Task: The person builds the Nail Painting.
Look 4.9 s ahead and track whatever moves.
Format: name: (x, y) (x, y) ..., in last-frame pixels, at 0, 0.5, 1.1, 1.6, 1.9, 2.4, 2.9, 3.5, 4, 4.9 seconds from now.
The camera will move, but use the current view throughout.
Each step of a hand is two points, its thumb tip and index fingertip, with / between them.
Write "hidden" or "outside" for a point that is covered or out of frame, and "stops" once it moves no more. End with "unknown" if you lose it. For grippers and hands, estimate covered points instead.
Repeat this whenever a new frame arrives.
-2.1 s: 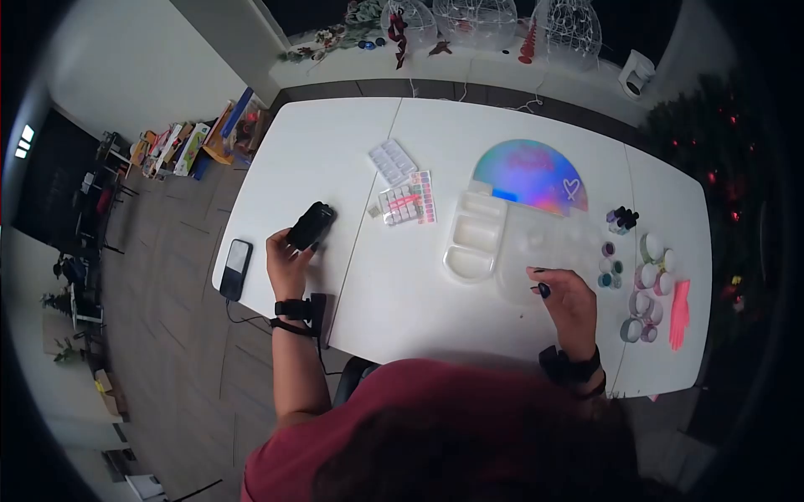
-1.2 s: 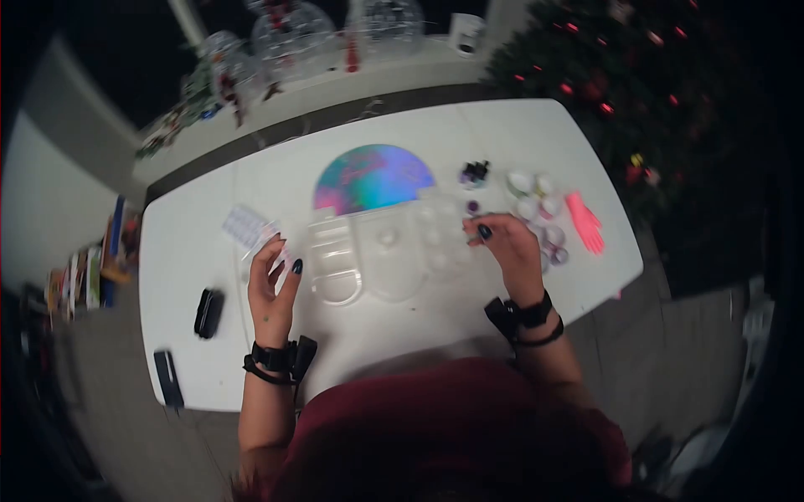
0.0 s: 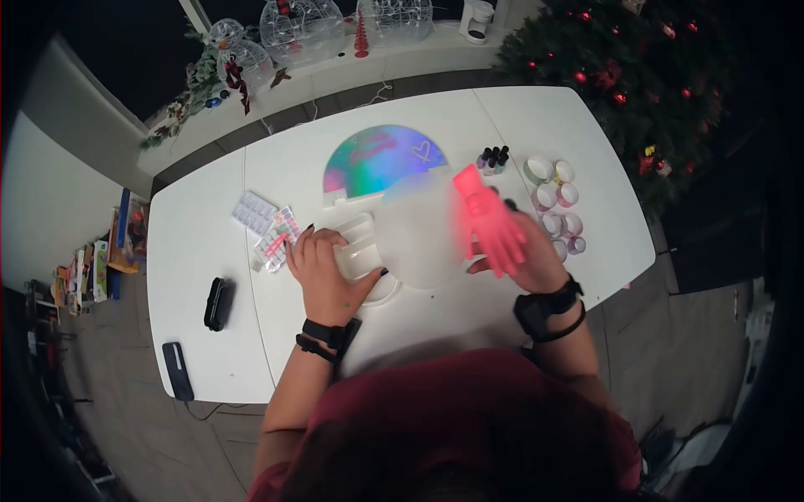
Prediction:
pink practice hand: (487, 220) (407, 216) (406, 220) (406, 221) (404, 223) (404, 222) (402, 221) (401, 222) (396, 220) (396, 205)
white nail station tray with holographic backdrop: (396, 213) (396, 213) (396, 213) (396, 213) (396, 213) (396, 213) (396, 213) (396, 213) (389, 208) (390, 194)
left hand: (371, 266)/(347, 237) (376, 272)/(359, 224) stops
right hand: (515, 200)/(471, 194) (410, 243)/(417, 196) (407, 248)/(410, 202) (406, 249)/(410, 204) (406, 251)/(409, 204) (406, 252)/(408, 202) (406, 251)/(409, 203) (405, 252)/(408, 204) (405, 253)/(402, 201) (483, 150)/(483, 142)

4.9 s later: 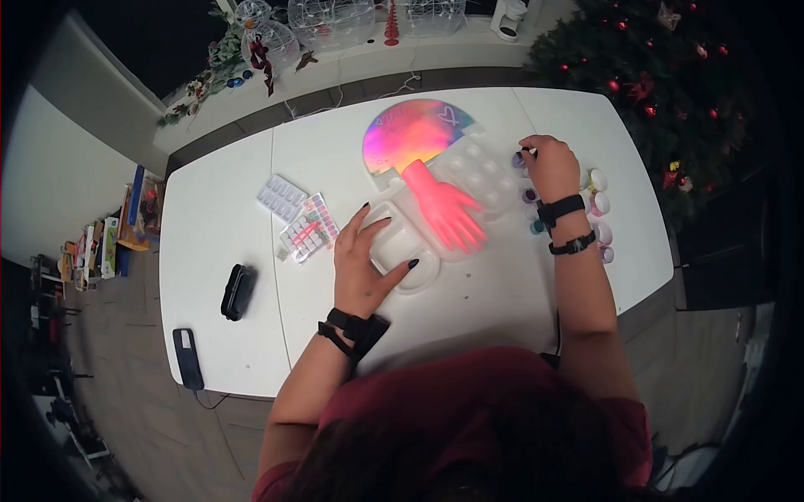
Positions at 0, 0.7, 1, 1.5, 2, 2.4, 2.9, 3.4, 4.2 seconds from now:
purple nail polish bottle: (520, 158) (398, 278) stops
pink nail polish bottle: hidden hidden hidden (537, 159) (536, 159) (500, 161) (411, 271) stops
left hand: (403, 264)/(388, 219) (379, 242)/(386, 219) stops
right hand: (525, 152)/(525, 144) (405, 277)/(400, 275) (423, 249)/(409, 218) (546, 149)/(540, 145) (545, 150)/(540, 139) (515, 158)/(509, 147) (416, 268)/(412, 264) (511, 158)/(502, 157) (560, 158)/(548, 147)

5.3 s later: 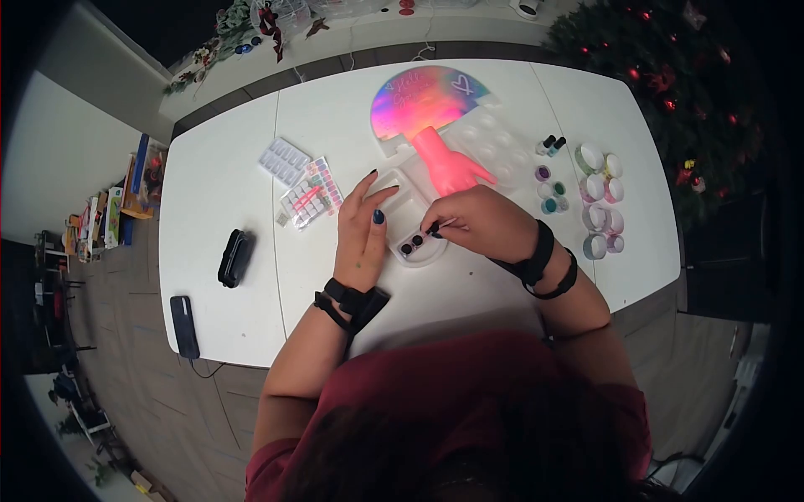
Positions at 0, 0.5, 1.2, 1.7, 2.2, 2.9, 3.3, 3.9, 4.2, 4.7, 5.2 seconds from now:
light blue nail polish bottle: (545, 144) (545, 144) (547, 143) (452, 239) (423, 253) stops
teal nail polish bottle: (557, 146) (557, 146) (557, 146) (557, 146) (557, 146) (554, 147) (493, 197) (433, 244) stops
left hand: (381, 211)/(393, 187) (382, 209)/(394, 187) (381, 209)/(395, 188) (380, 208)/(394, 186) (381, 208)/(393, 187) (382, 209)/(394, 187) (383, 209)/(395, 187) (382, 210)/(394, 188) (381, 210)/(392, 187) (311, 181)/(304, 149) (287, 174)/(262, 137)
right hand: (445, 230)/(430, 228) (473, 204)/(459, 201) (559, 132)/(554, 125) (468, 241)/(456, 235) (433, 253)/(430, 254) (567, 136)/(564, 125) (512, 196)/(507, 185) (436, 247)/(433, 238) (442, 233)/(434, 226) (483, 224)/(477, 215) (484, 226)/(474, 218)

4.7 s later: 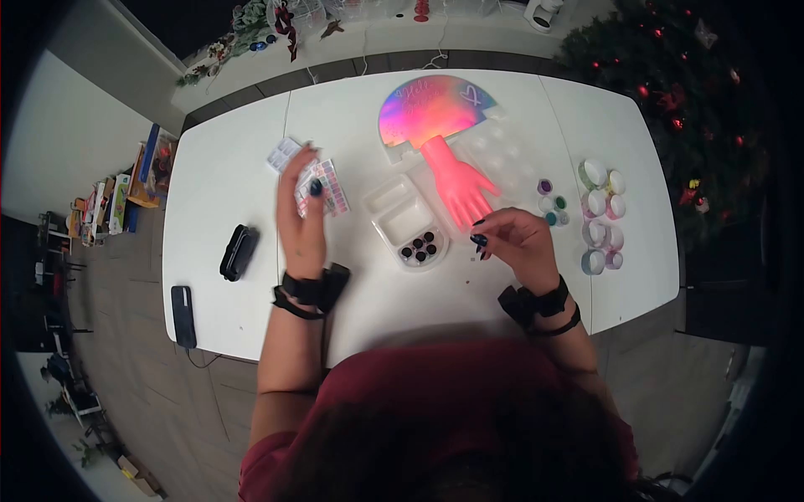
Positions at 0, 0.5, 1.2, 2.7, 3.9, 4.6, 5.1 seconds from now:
clear pack of false nails: (283, 154) (293, 157) (376, 178) (378, 172) stops
clear pack of white nail tips: (310, 203) (310, 203) hidden (385, 186) stops
left hand: (317, 183)/(312, 151) (295, 173)/(272, 136) (369, 183)/(361, 156) (379, 209)/(376, 192) (349, 207)/(350, 198) (287, 229)/(276, 208) (293, 226)/(284, 217)
right hand: (483, 234)/(477, 225) (483, 235)/(474, 228) (481, 232)/(475, 221) (478, 234)/(470, 225) (440, 191)/(426, 171) (422, 170)/(417, 167) (432, 171)/(420, 153)

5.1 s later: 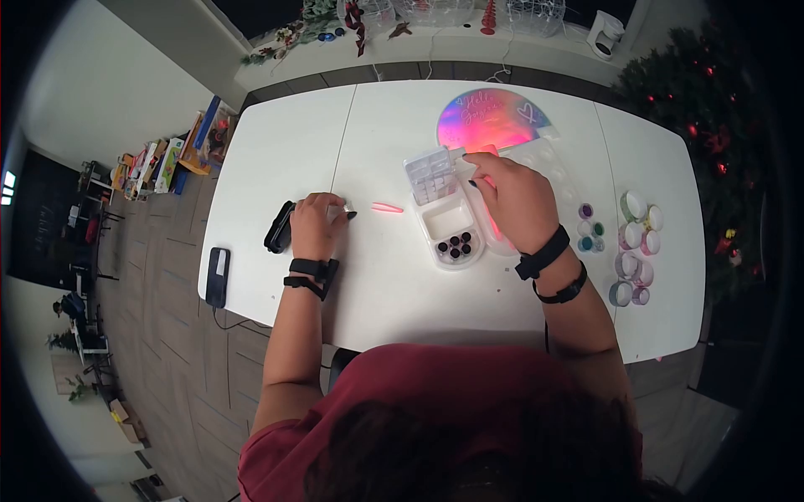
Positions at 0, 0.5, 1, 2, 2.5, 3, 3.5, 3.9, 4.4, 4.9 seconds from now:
small clear packet of nail gems: (340, 208) (411, 220) (438, 220) (444, 199) hidden hidden hidden hidden hidden hidden
small pink tweezers: (387, 208) (387, 208) hidden hidden hidden hidden (391, 212) (438, 216) (450, 187) (451, 185)
left hand: (342, 210)/(335, 200) (395, 220)/(382, 212) (432, 233)/(425, 218) (418, 201)/(415, 199) (421, 196)/(419, 194) (421, 212)/(419, 203) (374, 213)/(375, 202) (428, 220)/(429, 209) (418, 191)/(424, 191) (418, 206)/(421, 199)
right hand: (480, 177)/(471, 159) (456, 219)/(452, 202) (455, 211)/(451, 200) (465, 201)/(463, 190) (461, 213)/(453, 193) (462, 204)/(456, 181) (457, 209)/(447, 181) (449, 220)/(441, 209) (461, 178)/(455, 175) (454, 184)/(449, 179)

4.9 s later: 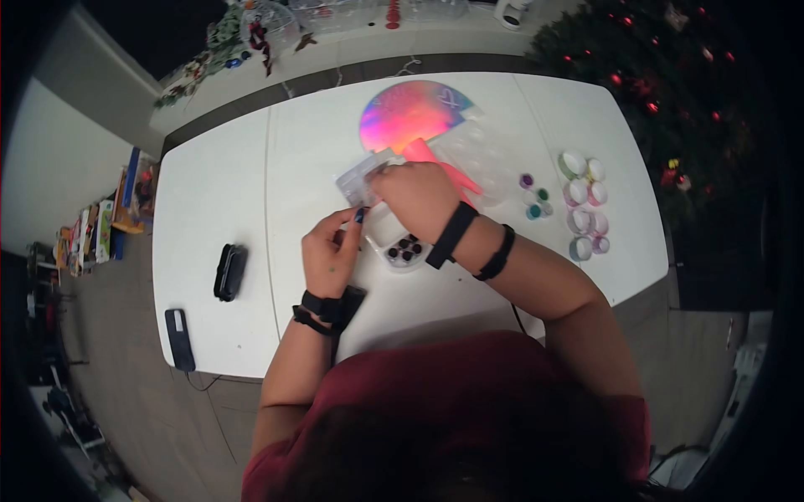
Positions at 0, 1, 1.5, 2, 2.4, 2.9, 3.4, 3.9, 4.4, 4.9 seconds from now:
small purple glitter jar: (526, 181) (526, 181) (526, 181) (526, 181) (526, 181) (526, 181) (527, 181) (475, 141) (458, 144) (458, 144)
left hand: (358, 218)/(359, 210) (388, 303)/(410, 292) (481, 316)/(495, 314) (481, 318)/(496, 319) (475, 313)/(491, 314) (465, 294)/(478, 296) (471, 268)/(484, 275) (467, 278)/(484, 277) (468, 282)/(485, 278) (474, 277)/(486, 276)
right hand: (390, 187)/(384, 183) (404, 228)/(375, 215) (497, 229)/(477, 249) (448, 260)/(435, 270) (454, 260)/(455, 280) (479, 247)/(482, 249) (533, 184)/(535, 178) (482, 140)/(479, 132) (472, 146)/(464, 134) (533, 189)/(534, 174)

